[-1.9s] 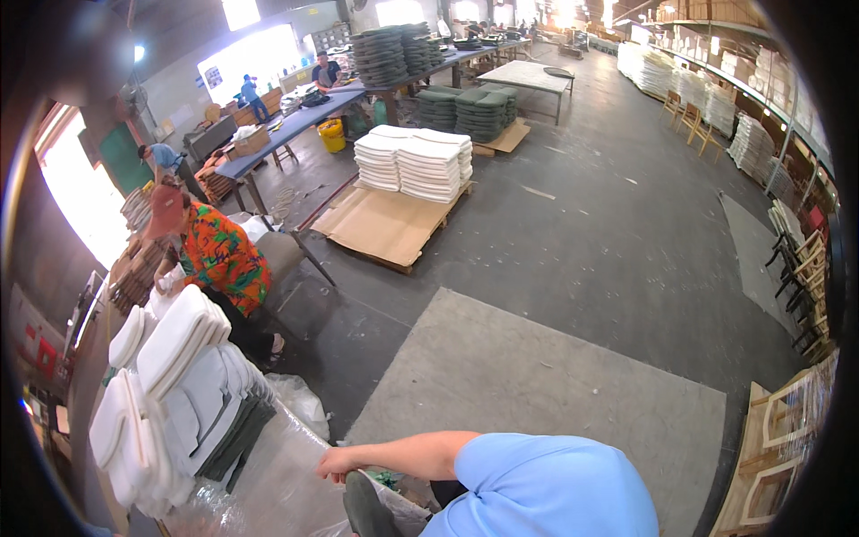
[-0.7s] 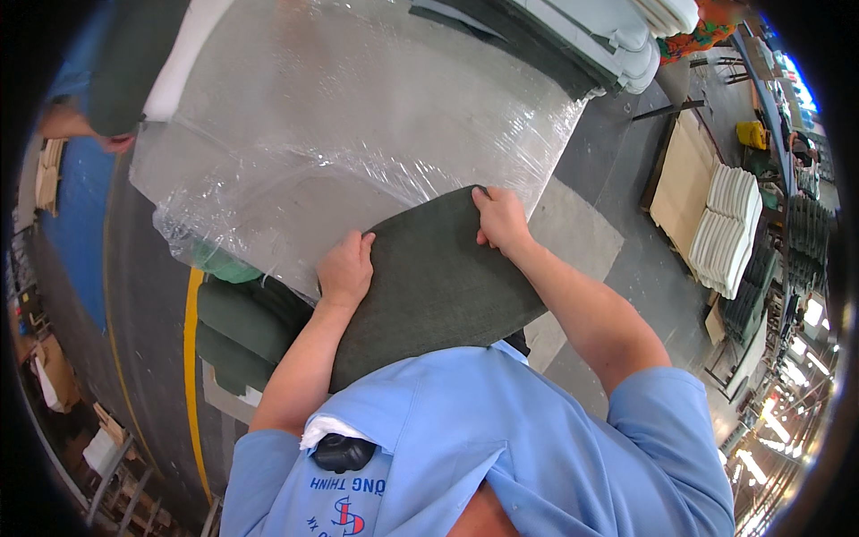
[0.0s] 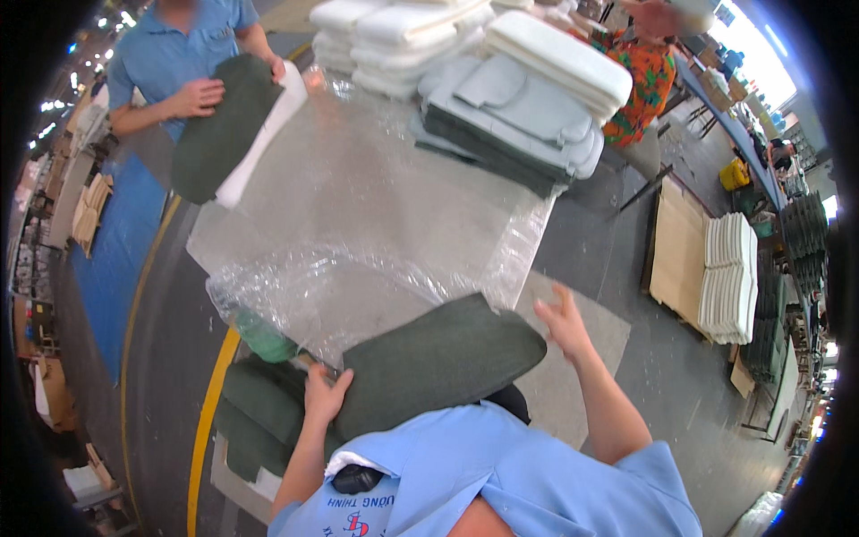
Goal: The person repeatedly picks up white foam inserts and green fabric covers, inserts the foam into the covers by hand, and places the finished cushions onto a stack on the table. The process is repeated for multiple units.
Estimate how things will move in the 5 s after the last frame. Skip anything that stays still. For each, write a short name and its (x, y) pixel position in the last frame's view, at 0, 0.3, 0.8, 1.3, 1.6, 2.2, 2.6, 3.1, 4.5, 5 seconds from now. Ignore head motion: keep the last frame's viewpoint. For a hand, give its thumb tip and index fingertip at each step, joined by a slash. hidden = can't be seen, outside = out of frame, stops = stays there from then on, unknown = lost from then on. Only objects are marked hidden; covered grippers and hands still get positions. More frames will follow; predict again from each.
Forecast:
green fabric-covered cushion: (436, 360) (451, 333) (408, 318) (441, 364) (448, 372) (460, 367) (456, 367) (447, 367) (455, 377) (461, 377)
left hand: (348, 372)/(326, 367) (357, 359)/(341, 348) (303, 334)/(343, 319) (408, 355)/(405, 349) (404, 342)/(398, 343) (393, 343)/(387, 349) (391, 341)/(385, 348) (340, 402)/(341, 400) (369, 402)/(379, 422) (366, 393)/(381, 408)
right hand: (535, 302)/(553, 286) (554, 297)/(552, 288) (503, 377)/(497, 322) (484, 391)/(442, 383) (464, 333)/(446, 311) (451, 290)/(456, 287) (448, 290)/(453, 289) (512, 265)/(512, 257) (511, 293)/(532, 300) (510, 285)/(526, 303)

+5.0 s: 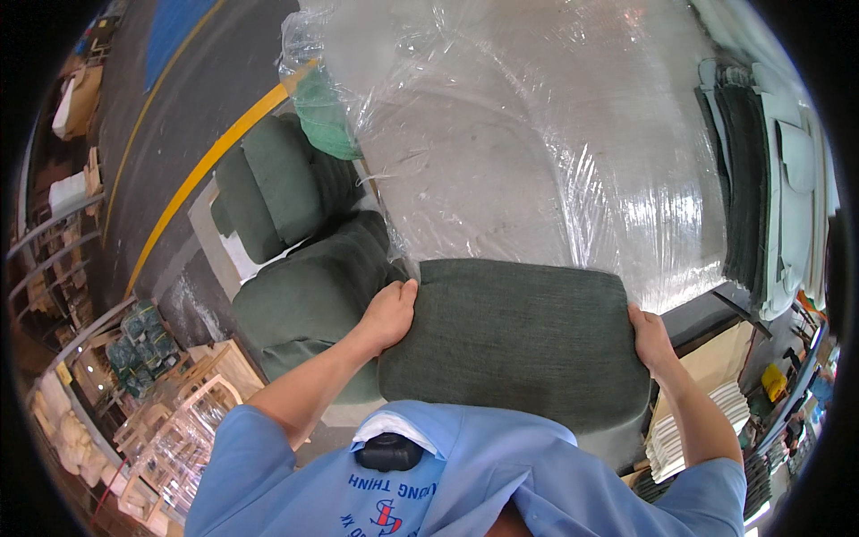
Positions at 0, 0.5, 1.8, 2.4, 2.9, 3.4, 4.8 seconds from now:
green fabric-covered cushion: (517, 342) (532, 317) (543, 259) (556, 289) (563, 273) (519, 232) (619, 302)
left hand: (411, 278)/(410, 296) (348, 215)/(378, 219) (471, 2)/(546, 36) (699, 43)/(676, 97) (583, 3)/(614, 39) (419, 67)/(426, 79) (726, 236)/(746, 203)
right hand: (631, 302)/(621, 325) (693, 337)/(664, 319) (529, 85)/(508, 62) (573, 106)/(559, 102) (609, 117)/(589, 110) (664, 360)/(639, 330) (723, 253)/(719, 236)

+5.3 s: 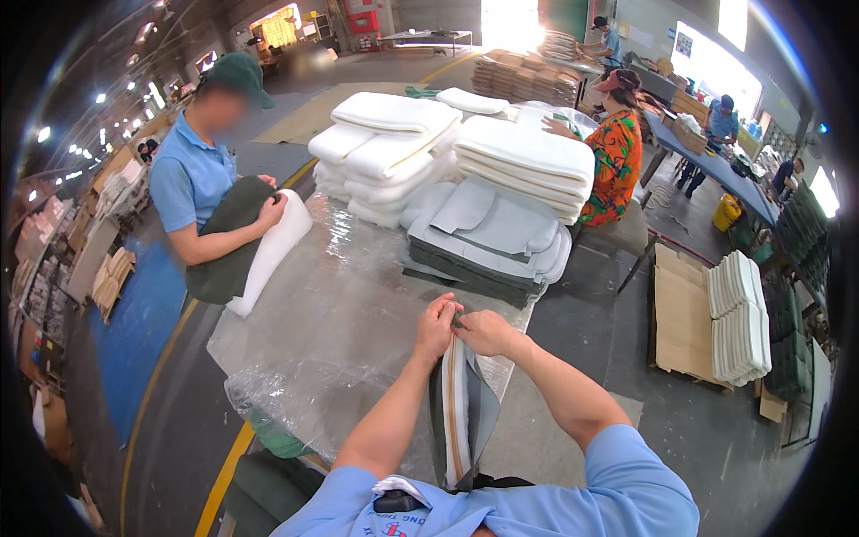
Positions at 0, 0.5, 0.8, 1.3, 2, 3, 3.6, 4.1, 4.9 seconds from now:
green fabric-covered cushion: (458, 407) (465, 410) (460, 407) (459, 394) (400, 399) (388, 419) (387, 420) (382, 422) (417, 410)
left hand: (453, 302)/(458, 298) (456, 313)/(463, 323) (448, 315)/(454, 325) (389, 387)/(397, 383) (287, 422)/(306, 415) (301, 354)/(320, 346) (303, 358)/(321, 345) (306, 300)/(336, 305) (371, 446)/(381, 443)
right hand: (453, 330)/(468, 335) (464, 349)/(477, 353) (454, 345)/(472, 353) (459, 297)/(454, 306) (498, 352)/(488, 366) (328, 365)/(309, 354) (314, 364)/(308, 364) (315, 360)/(314, 363) (431, 316)/(425, 324)

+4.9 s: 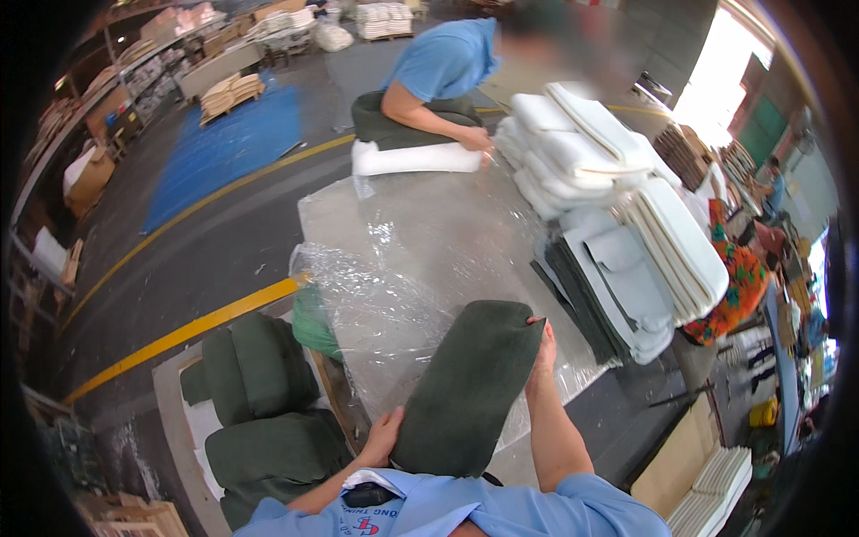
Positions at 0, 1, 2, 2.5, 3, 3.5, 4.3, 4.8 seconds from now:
green fabric-covered cushion: (467, 389) (457, 408) (451, 446) (449, 447) (451, 442) (444, 448) (442, 411) (435, 457)
left hand: (401, 392)/(408, 395) (386, 443)/(384, 407) (437, 417)/(427, 406) (427, 399)/(416, 405) (424, 398)/(415, 392) (360, 445)/(362, 441) (320, 391)/(363, 403) (406, 436)/(398, 427)
right hand: (538, 318)/(528, 322) (558, 376)/(532, 382) (509, 379)/(502, 381) (500, 382)/(492, 389) (493, 377)/(492, 380) (543, 426)/(542, 424) (519, 453)/(515, 416) (477, 482)/(450, 469)

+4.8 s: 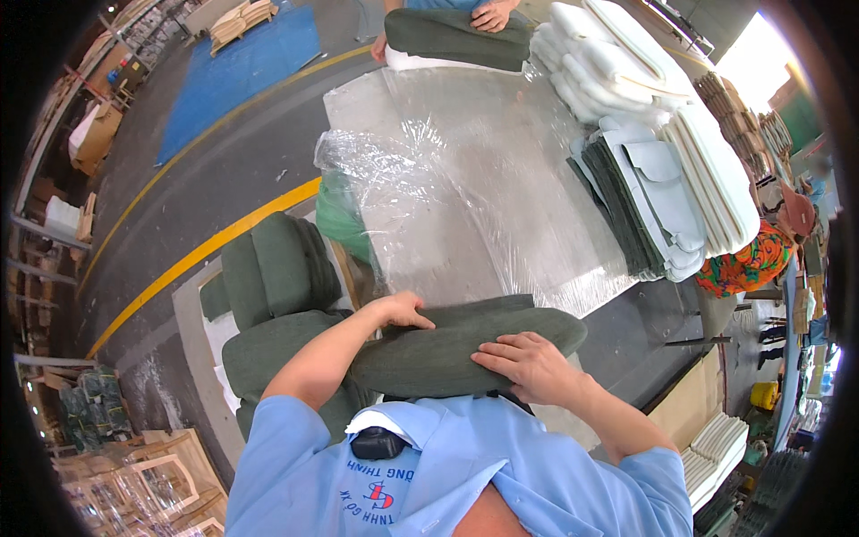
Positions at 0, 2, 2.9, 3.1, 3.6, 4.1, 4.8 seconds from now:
green fabric-covered cushion: (463, 349) (470, 363) (469, 367) (472, 360) (472, 349) (468, 337) (475, 331)
left hand: (433, 327)/(425, 318) (448, 375)/(449, 352) (398, 343)/(373, 314) (396, 332)/(373, 319) (351, 334)/(375, 329) (366, 316)/(383, 309) (361, 335)/(373, 326)
right hand: (508, 378)/(481, 357) (478, 371)/(475, 352) (520, 328)/(522, 316) (536, 312)/(534, 305) (583, 309)/(556, 323) (594, 290)/(566, 301) (573, 280)/(559, 284)

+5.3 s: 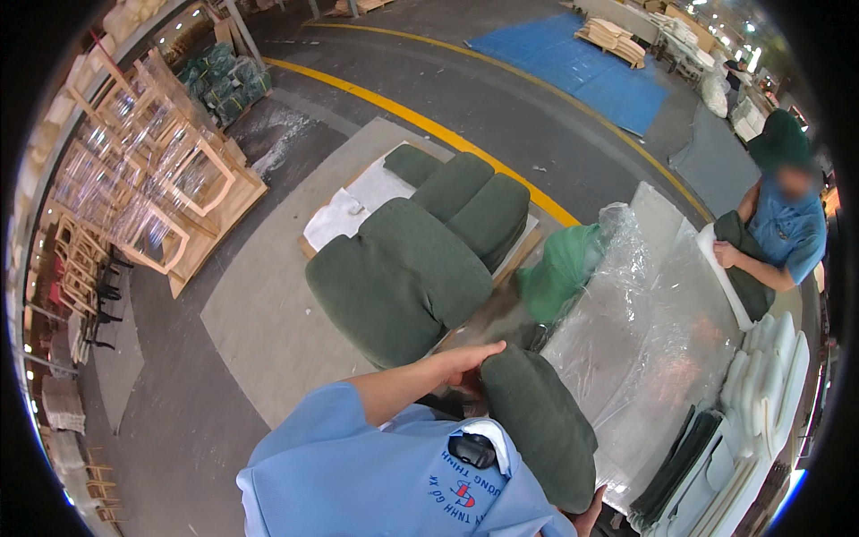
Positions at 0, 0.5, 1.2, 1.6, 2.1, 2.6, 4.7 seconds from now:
green fabric-covered cushion: (541, 423) (611, 419) (394, 389) (361, 284) (379, 263) (369, 249) hidden
left hand: (510, 343)/(501, 354) (485, 408)/(522, 392) (344, 394)/(362, 344) (320, 319)/(325, 300) (326, 277)/(333, 279) (316, 269)/(325, 265) (505, 421)/(500, 416)
right hand: (605, 483)/(579, 476) (667, 531)/(680, 495) (449, 421)/(452, 379) (412, 241)/(395, 193) (504, 323)/(507, 315) (442, 367)/(448, 359) unknown

